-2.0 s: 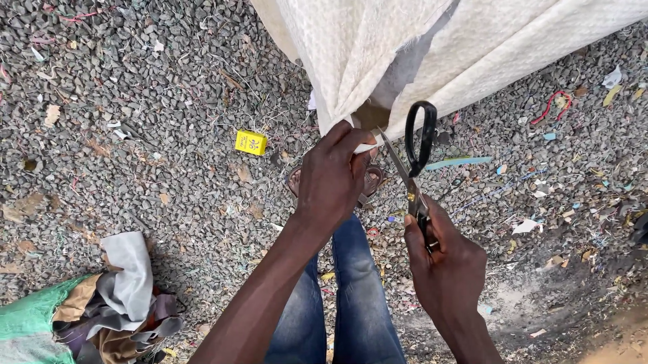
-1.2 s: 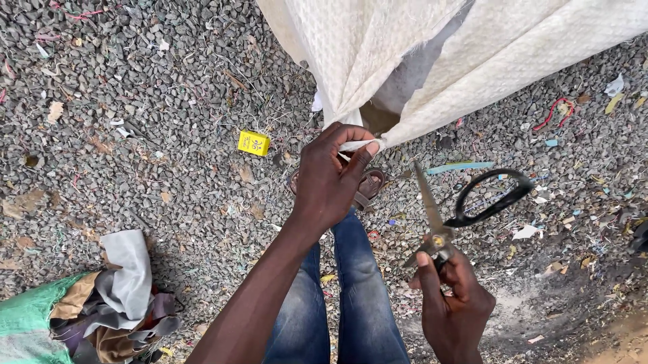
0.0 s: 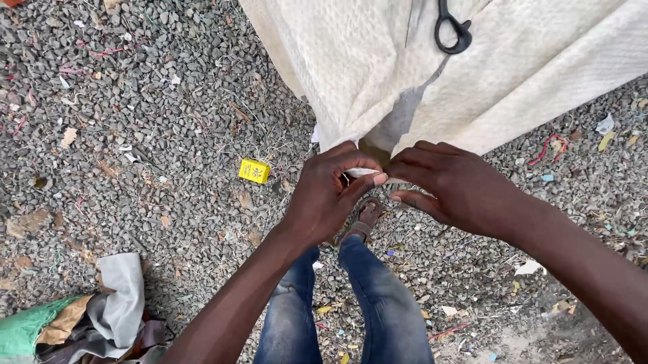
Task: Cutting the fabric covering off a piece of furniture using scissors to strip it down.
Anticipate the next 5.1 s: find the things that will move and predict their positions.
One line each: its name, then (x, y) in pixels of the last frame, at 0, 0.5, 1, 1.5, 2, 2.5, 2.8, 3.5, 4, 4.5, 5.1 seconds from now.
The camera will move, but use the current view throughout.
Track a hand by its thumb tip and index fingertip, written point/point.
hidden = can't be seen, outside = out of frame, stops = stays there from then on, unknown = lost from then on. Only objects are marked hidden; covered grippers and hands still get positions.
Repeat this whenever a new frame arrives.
black-handled scissors: (446, 14) (446, 14) (446, 14) (446, 14) (446, 14) (446, 14) (446, 14) outside (441, 219) (404, 225) (391, 234)
white fabric furniture cover: (430, 69) (443, 84) (442, 73) (433, 75) (427, 79) (425, 69) (426, 62) (424, 67) (438, 58) (433, 93) (393, 97)
left hand: (384, 175)/(381, 174) (411, 142)/(405, 150) (381, 145)/(381, 151) (396, 144)/(407, 126) (406, 143)/(400, 144) (418, 111)/(387, 134) (415, 109)/(388, 132) (364, 180)/(364, 181) (354, 176)/(367, 172) (360, 162)/(363, 157) (346, 163)/(346, 165)
right hand: (394, 199)/(386, 172) (443, 189)/(457, 184) (455, 180)/(473, 181) (438, 150)/(425, 142) (437, 154)/(434, 148) (445, 156)/(449, 164) (442, 151)/(451, 164) outside (415, 231)/(413, 236) (392, 244)/(406, 225) (384, 252)/(395, 229)

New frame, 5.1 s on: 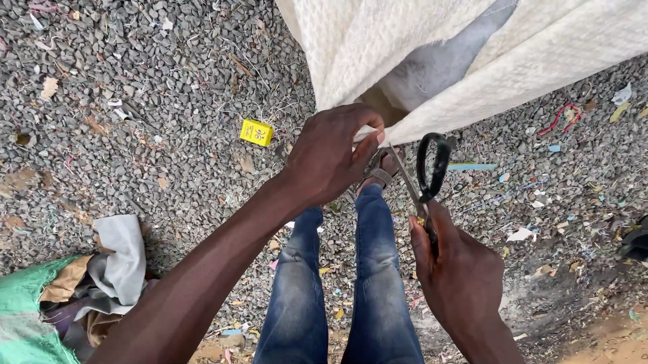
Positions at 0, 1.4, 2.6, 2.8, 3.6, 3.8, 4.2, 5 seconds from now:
black-handled scissors: (423, 208) (425, 227) (406, 201) (405, 213) (411, 222) (411, 219) (409, 213) (396, 183)
white fabric furniture cover: (446, 56) (423, 44) (429, 48) (427, 46) (424, 50) (425, 54) (428, 59) (429, 66)
left hand: (383, 131)/(381, 133) (360, 144)/(362, 147) (367, 149)/(386, 137) (364, 155)/(385, 141) (371, 132)/(372, 134) (372, 116)/(374, 125) (389, 119)/(378, 130) (396, 106)/(382, 125)
right hand: (413, 226)/(423, 202) (412, 248)/(421, 231) (393, 218)/(406, 193) (389, 228)/(402, 202) (397, 236)/(409, 213) (398, 236)/(411, 210) (395, 230)/(410, 203) (385, 198)/(393, 170)

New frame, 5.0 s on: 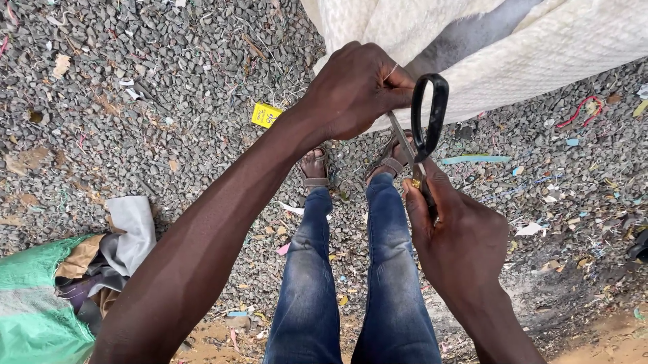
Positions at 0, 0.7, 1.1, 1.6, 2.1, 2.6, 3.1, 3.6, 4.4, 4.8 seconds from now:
black-handled scissors: (419, 174) (424, 226) (426, 214) (422, 176) (418, 167) (425, 216) (435, 221) (424, 191) (410, 171) (408, 173)
white fabric furniture cover: (466, 53) (454, 51) (460, 51) (457, 55) (453, 54) (449, 52) (459, 61) (458, 71) (449, 74) (450, 72)
left hand: (427, 94)/(410, 114) (421, 90)/(403, 101) (393, 125)/(389, 118) (413, 101)/(400, 108) (417, 91)/(415, 88) (401, 123)/(377, 108) (385, 128)/(379, 125) (415, 98)/(368, 113) (404, 93)/(399, 95) (404, 92)/(390, 102)
right hand: (410, 190)/(420, 161) (416, 242)/(426, 213) (415, 234)/(427, 206) (410, 191)/(424, 167) (406, 181)/(418, 154) (416, 234)/(426, 210) (423, 236)/(421, 225) (413, 206)/(423, 183) (402, 185)/(410, 156) (402, 184)/(407, 158)

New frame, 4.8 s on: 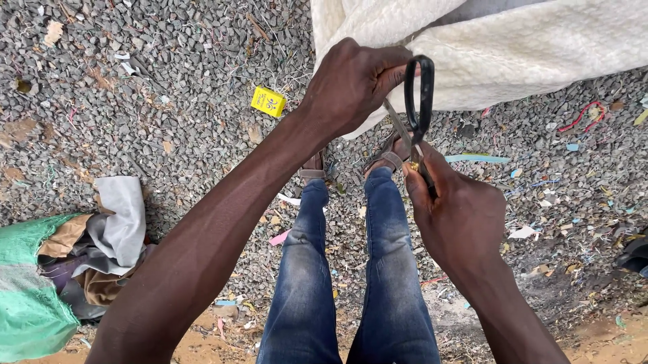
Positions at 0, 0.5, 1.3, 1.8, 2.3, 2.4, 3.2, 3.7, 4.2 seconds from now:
black-handled scissors: (416, 157) (437, 201) (427, 179) (431, 153) (427, 137) (424, 134) (412, 148) (413, 144) (422, 157)
white fabric furniture cover: (471, 47) (471, 37) (464, 37) (469, 31) (476, 28) (480, 26) (474, 24) (467, 22) (454, 32)
left hand: (420, 66)/(403, 79) (418, 102)/(380, 92) (402, 87)/(394, 83) (411, 43)/(396, 62) (409, 45)/(398, 59) (409, 45)/(397, 61) (407, 62)/(406, 61) (408, 60)/(407, 67) (390, 73)/(379, 82)
right hand: (410, 168)/(416, 141) (427, 219)/(435, 195) (415, 198)/(429, 173) (418, 168)/(431, 141) (415, 151)/(430, 125) (412, 147)/(428, 122) (403, 163)/(415, 138) (403, 159)/(419, 136) (409, 172)/(424, 149)

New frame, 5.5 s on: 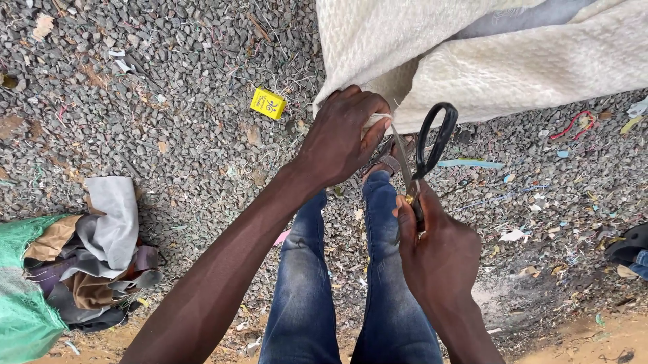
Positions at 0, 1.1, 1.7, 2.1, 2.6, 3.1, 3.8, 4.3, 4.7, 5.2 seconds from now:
black-handled scissors: (413, 189) (421, 184) (413, 196) (421, 212) (416, 183) (416, 203) (414, 259) (453, 120) (496, 116) (552, 157)
white fabric furniture cover: (471, 56) (482, 45) (478, 46) (482, 42) (476, 47) (477, 44) (487, 33) (526, 7) outside outside
left hand: (388, 121)/(386, 119) (393, 132)/(392, 128) (388, 138)/(386, 135) (388, 132)/(386, 131) (388, 133)/(386, 130) (387, 137)/(385, 133) (382, 132)/(381, 133) (398, 135)/(395, 134) (415, 108)/(409, 116) (465, 138)/(485, 138)
right hand: (403, 202)/(415, 180) (409, 201)/(424, 175) (400, 209)/(412, 184) (411, 224)/(423, 198) (406, 200)/(417, 175) (403, 212)/(411, 188) (406, 267)/(407, 250) (417, 146)/(432, 128) (452, 122)/(472, 111) (507, 155)/(522, 151)

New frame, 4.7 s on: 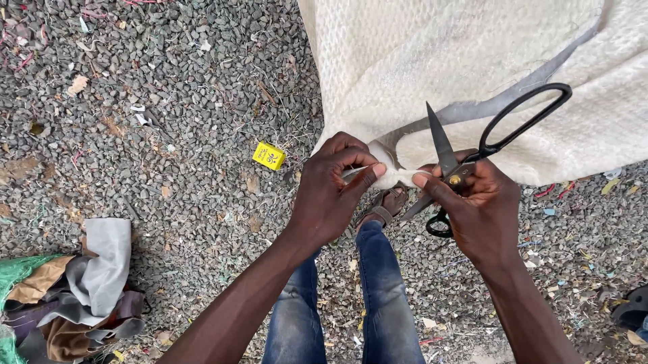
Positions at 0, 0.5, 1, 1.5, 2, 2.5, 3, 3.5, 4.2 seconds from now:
black-handled scissors: (457, 177) (509, 214) (550, 239) (603, 176) (614, 64) (545, 78) stops
white fabric furniture cover: (474, 89) (517, 77) (519, 88) (500, 77) (465, 93) (438, 110) (438, 140) (425, 154) (417, 153)
left hand: (383, 169)/(379, 175) (431, 194)/(449, 196) (429, 231)/(435, 214) (368, 203)/(369, 201) (377, 198)/(372, 203) (335, 217)/(335, 208) (335, 227)/(330, 218) (329, 241)/(318, 212) (328, 239)/(320, 216)
right hand: (419, 181)/(435, 172) (471, 211)/(484, 207) (512, 238)/(512, 233) (563, 172)/(571, 164) (597, 66)/(605, 74) (493, 147)/(495, 131) (398, 191)/(399, 185) (400, 193)/(390, 182) (392, 171)/(405, 199)

